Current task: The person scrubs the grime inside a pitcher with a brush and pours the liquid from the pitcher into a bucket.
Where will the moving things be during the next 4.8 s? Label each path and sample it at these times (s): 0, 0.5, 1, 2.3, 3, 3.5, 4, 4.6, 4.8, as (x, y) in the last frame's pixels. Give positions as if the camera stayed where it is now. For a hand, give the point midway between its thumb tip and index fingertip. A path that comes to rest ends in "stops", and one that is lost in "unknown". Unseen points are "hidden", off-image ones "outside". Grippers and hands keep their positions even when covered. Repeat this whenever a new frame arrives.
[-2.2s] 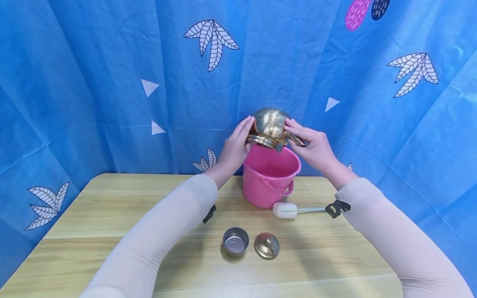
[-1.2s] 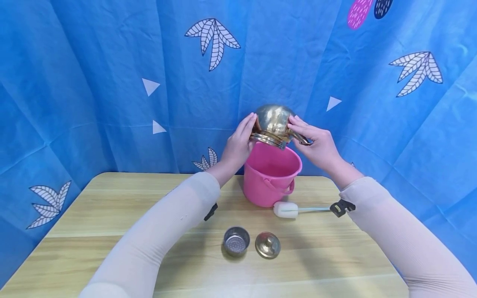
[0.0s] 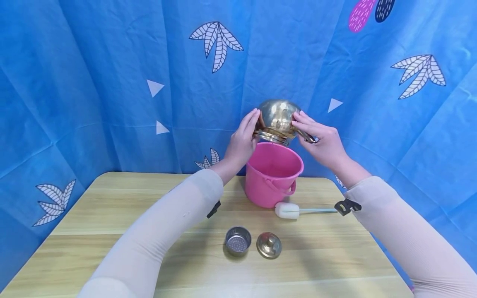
gold metal teapot-style pitcher: (279, 120) (280, 117) (281, 114) (282, 109) (280, 112) (278, 114) (278, 116) stops
left hand: (256, 123) (256, 120) (257, 118) stops

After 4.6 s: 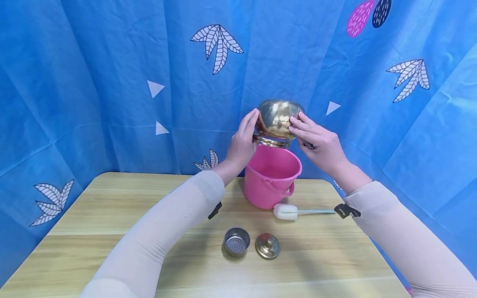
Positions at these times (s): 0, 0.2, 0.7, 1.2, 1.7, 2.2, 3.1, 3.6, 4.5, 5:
gold metal teapot-style pitcher: (278, 121) (278, 122) (276, 124) (277, 128) (276, 133) (273, 139) (268, 147) (260, 149) (240, 158) (226, 165)
left hand: (254, 124) (254, 125) (252, 127) (253, 130) (253, 134) (257, 138) (253, 140) (246, 141) (227, 147) (213, 154)
right hand: (292, 132) (291, 134) (289, 136) (290, 139) (289, 142) (288, 144) (283, 147) (275, 148) (257, 154) (243, 160)

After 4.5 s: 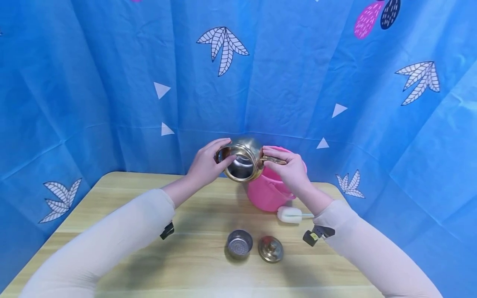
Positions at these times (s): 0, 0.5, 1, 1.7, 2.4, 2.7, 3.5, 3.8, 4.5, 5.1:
gold metal teapot-style pitcher: (244, 160) (230, 166) (218, 175) (208, 185) (198, 196) (196, 201) (194, 211) (193, 212) (192, 214) (191, 215)
left hand: (231, 149) (218, 155) (206, 163) (196, 174) (188, 183) (186, 187) (184, 200) (183, 203) (181, 200) (178, 199)
right hand: (261, 156) (247, 162) (236, 170) (225, 180) (216, 191) (214, 194) (211, 204) stops

